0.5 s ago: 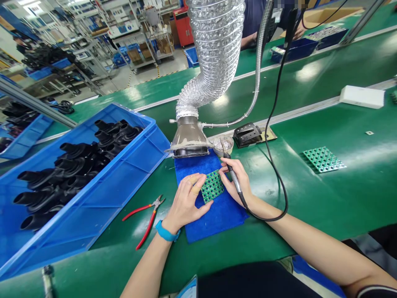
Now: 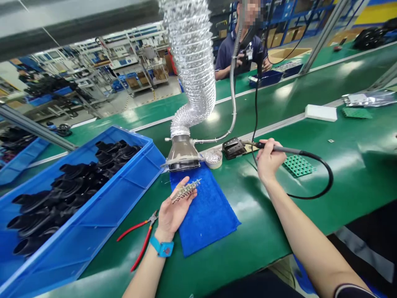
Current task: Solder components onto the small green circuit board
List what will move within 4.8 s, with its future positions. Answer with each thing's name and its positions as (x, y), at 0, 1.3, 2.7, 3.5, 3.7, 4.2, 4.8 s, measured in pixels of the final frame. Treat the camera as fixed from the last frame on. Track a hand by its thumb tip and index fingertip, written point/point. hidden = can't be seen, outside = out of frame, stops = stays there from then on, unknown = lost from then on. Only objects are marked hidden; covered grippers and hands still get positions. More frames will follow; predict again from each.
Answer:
small green circuit board: (186, 191) (184, 193) (193, 213) (212, 247) (215, 248) (201, 269) outside
soldering iron with black cord: (273, 148) (266, 121) (246, 140) (246, 140) (246, 140) (246, 140) hidden
red-handled cutting pliers: (145, 228) (145, 228) (145, 228) (145, 228) (145, 228) (143, 235) outside
left hand: (170, 197)/(186, 178) (167, 199)/(185, 181) (176, 234)/(188, 189) (196, 268)/(206, 209) (191, 276)/(206, 206) (148, 249)/(136, 233) outside
right hand: (270, 138)/(258, 143) (261, 117)/(253, 126) (239, 150)/(237, 153) (227, 268)/(204, 220) (228, 265)/(206, 222) (211, 285)/(194, 244) outside

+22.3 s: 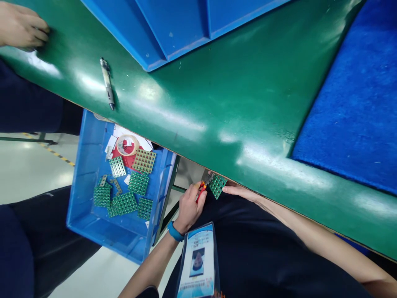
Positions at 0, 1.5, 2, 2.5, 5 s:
left hand: (203, 191)/(203, 183) (206, 195)/(206, 185) (206, 196)/(206, 187) (208, 198)/(207, 186) (209, 191)/(205, 186)

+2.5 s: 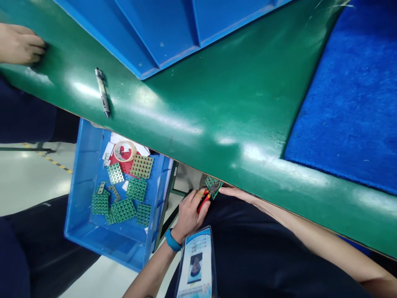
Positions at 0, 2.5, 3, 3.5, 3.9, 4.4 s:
red-handled cutting pliers: (205, 197) (203, 189) (203, 187) (198, 188) stops
left hand: (206, 201)/(205, 190) (208, 194)/(204, 189) (209, 192)/(204, 188) (200, 188)/(201, 183) (199, 191)/(196, 183) (200, 192)/(196, 184)

